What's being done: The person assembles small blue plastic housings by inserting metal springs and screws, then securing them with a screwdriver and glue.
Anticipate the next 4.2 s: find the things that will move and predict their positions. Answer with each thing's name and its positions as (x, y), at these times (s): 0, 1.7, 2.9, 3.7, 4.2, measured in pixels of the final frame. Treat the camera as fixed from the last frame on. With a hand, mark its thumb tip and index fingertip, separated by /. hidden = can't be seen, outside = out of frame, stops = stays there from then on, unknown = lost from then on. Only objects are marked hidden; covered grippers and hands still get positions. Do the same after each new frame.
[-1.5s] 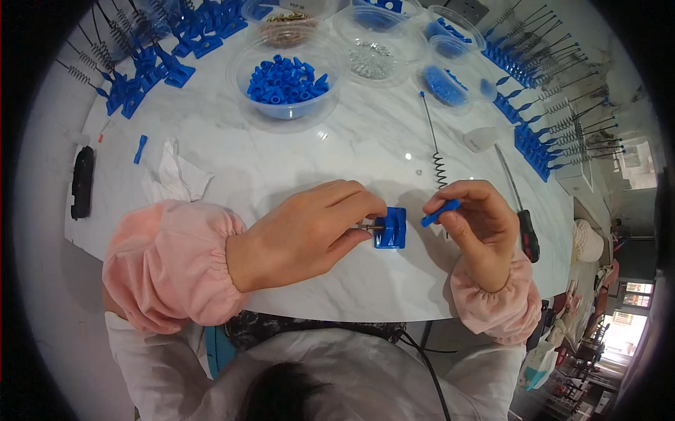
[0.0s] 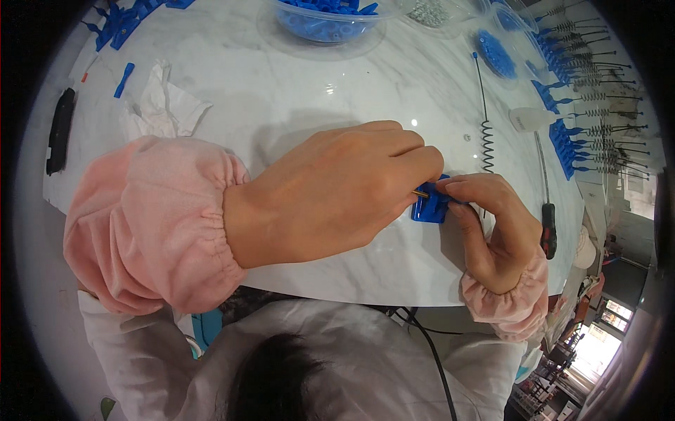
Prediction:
blue rectangular plastic base: (430, 204) (433, 209) (439, 218) (440, 220) hidden
small blue plastic stem connector: (447, 197) (456, 204) (463, 209) (464, 211) (471, 212)
left hand: (402, 200)/(430, 175) (407, 201)/(421, 187) (408, 228)/(438, 192) (390, 232)/(422, 192) (400, 205)/(416, 191)

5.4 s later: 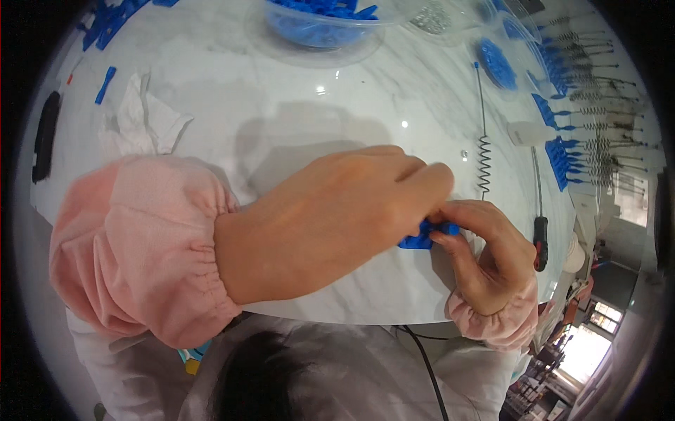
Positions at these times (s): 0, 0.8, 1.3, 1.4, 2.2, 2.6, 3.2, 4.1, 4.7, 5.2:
blue rectangular plastic base: (418, 239) (417, 213) (411, 212) (418, 213) (422, 189) (427, 185) (415, 184) (394, 204) (366, 233) (356, 236)
small blue plastic stem connector: (443, 228) (427, 213) (419, 205) (425, 205) (437, 178) (443, 181) (432, 184) (396, 199) (358, 235) (350, 238)
screwdriver with black and red handle: (540, 214) (540, 214) (540, 214) (540, 214) (540, 214) (540, 214) (540, 214) (532, 213) (553, 245) (494, 219)
left hand: (410, 225)/(419, 208) (390, 233)/(410, 188) (388, 239)/(433, 191) (389, 234)/(437, 191) (386, 205)/(441, 171) (392, 203)/(442, 169) (396, 209)/(427, 168) (363, 213)/(415, 186) (344, 237)/(390, 219) (330, 237)/(380, 222)
right hand: (441, 236)/(444, 210) (454, 233)/(460, 207) (466, 167)/(473, 159) (466, 171)/(473, 165) (430, 222)/(450, 207) (428, 220)/(453, 206) (430, 216)/(445, 207) (525, 249)/(538, 234) (562, 274)/(567, 255) (537, 242)/(541, 217)

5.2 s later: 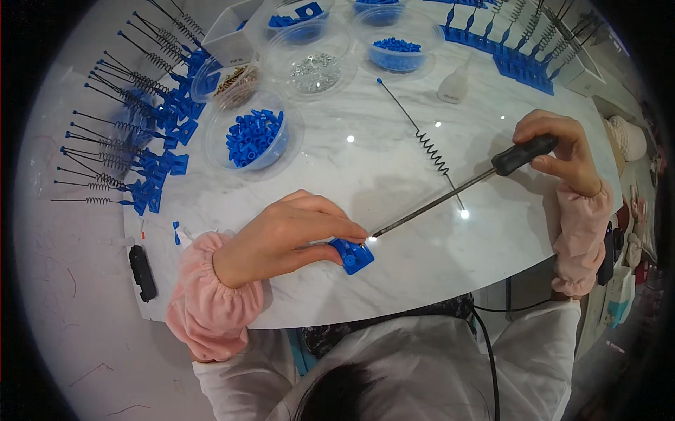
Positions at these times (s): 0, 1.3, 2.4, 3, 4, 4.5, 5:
screwdriver with black and red handle: (480, 178) (469, 188) (467, 187) (465, 183) stops
right hand: (535, 169)/(524, 144) (525, 138)/(507, 125) (519, 144)/(499, 124) (523, 136)/(502, 120) (525, 132)/(501, 110) (530, 128)/(502, 118) (523, 126)/(498, 118)

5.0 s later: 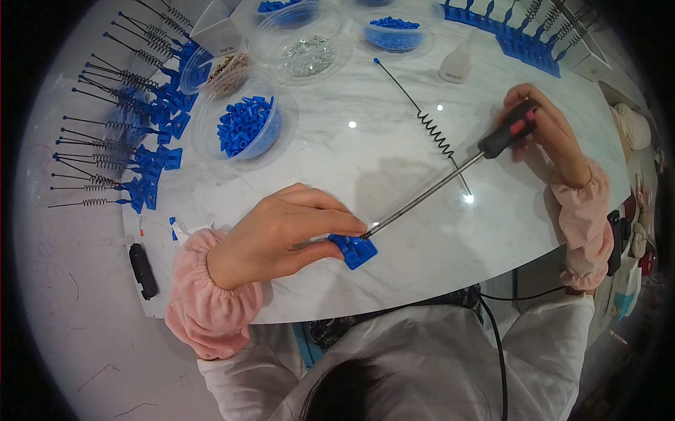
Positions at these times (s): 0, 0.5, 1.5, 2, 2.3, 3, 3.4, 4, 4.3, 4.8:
right hand: (528, 107)/(502, 99) (544, 90)/(505, 90) (528, 103)/(506, 106) (530, 102)/(506, 102) (529, 113)/(506, 107) (533, 118)/(508, 105) (534, 116)/(509, 105) (520, 112)/(498, 104) (521, 118)/(497, 112) (531, 127)/(505, 102)

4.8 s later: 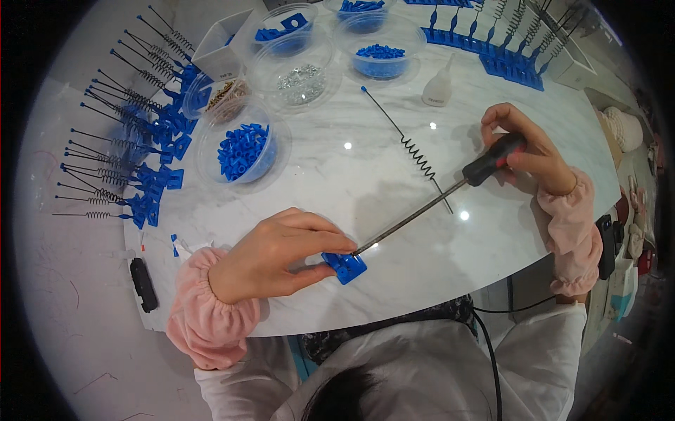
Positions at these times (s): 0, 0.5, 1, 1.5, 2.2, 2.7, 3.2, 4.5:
blue rectangular plastic base: (346, 266) (344, 269) (344, 268) (341, 254) (334, 233) stops
small blue plastic stem connector: (343, 269) (340, 272) (340, 272) (334, 259) (326, 243) (321, 246) (325, 245) (328, 244)
left hand: (323, 271)/(352, 248) (319, 274)/(352, 249) (319, 274)/(350, 248) (326, 272)/(353, 227) (332, 262)/(330, 204) (329, 261)/(328, 212) stops
right hand: (509, 144)/(485, 121) (507, 155)/(484, 135) (502, 151)/(483, 143) (506, 145)/(489, 140) (512, 182)/(500, 147) (513, 196)/(509, 172) (515, 193)/(508, 166) (515, 185)/(512, 180)

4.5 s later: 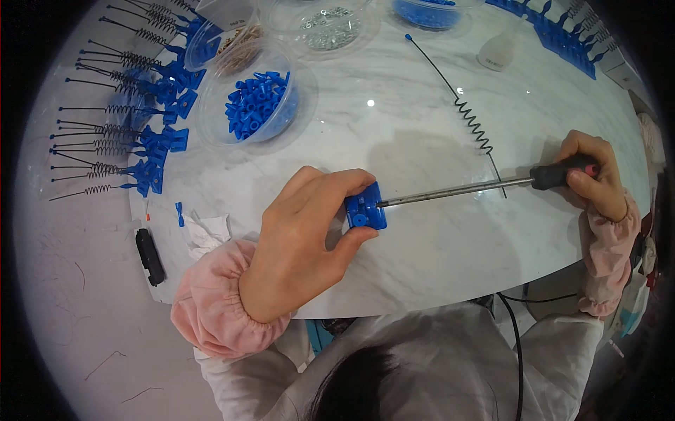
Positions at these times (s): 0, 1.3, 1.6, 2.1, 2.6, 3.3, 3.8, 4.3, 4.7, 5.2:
blue rectangular plastic base: (366, 207) (362, 206) (360, 210) (363, 208) (378, 212) (379, 215) (397, 209) (416, 217) (418, 224) hidden
small blue plastic stem connector: (360, 218) (352, 216) (353, 218) (360, 212) (382, 212) (385, 208) (404, 198) (419, 204) (429, 203) (435, 214)
screwdriver with black and red handle: (508, 183) (501, 183) (504, 182) (578, 117) (565, 100) stops
left hand: (363, 234)/(368, 181) (360, 233)/(364, 177) (358, 234)/(361, 182) (368, 244)/(375, 176) (378, 236)/(376, 173) (370, 247)/(398, 180) (405, 233)/(397, 159) (410, 234)/(406, 175) (411, 227)/(401, 185) (411, 228)/(401, 195)
right hand: (570, 178)/(564, 170) (557, 195)/(554, 170) (560, 201)/(554, 170) (595, 151)/(594, 139) (584, 135)/(588, 122) (578, 140)/(592, 116) (524, 190)/(526, 142) (427, 217)/(401, 194) (438, 211)/(417, 191) (443, 213)/(418, 198)

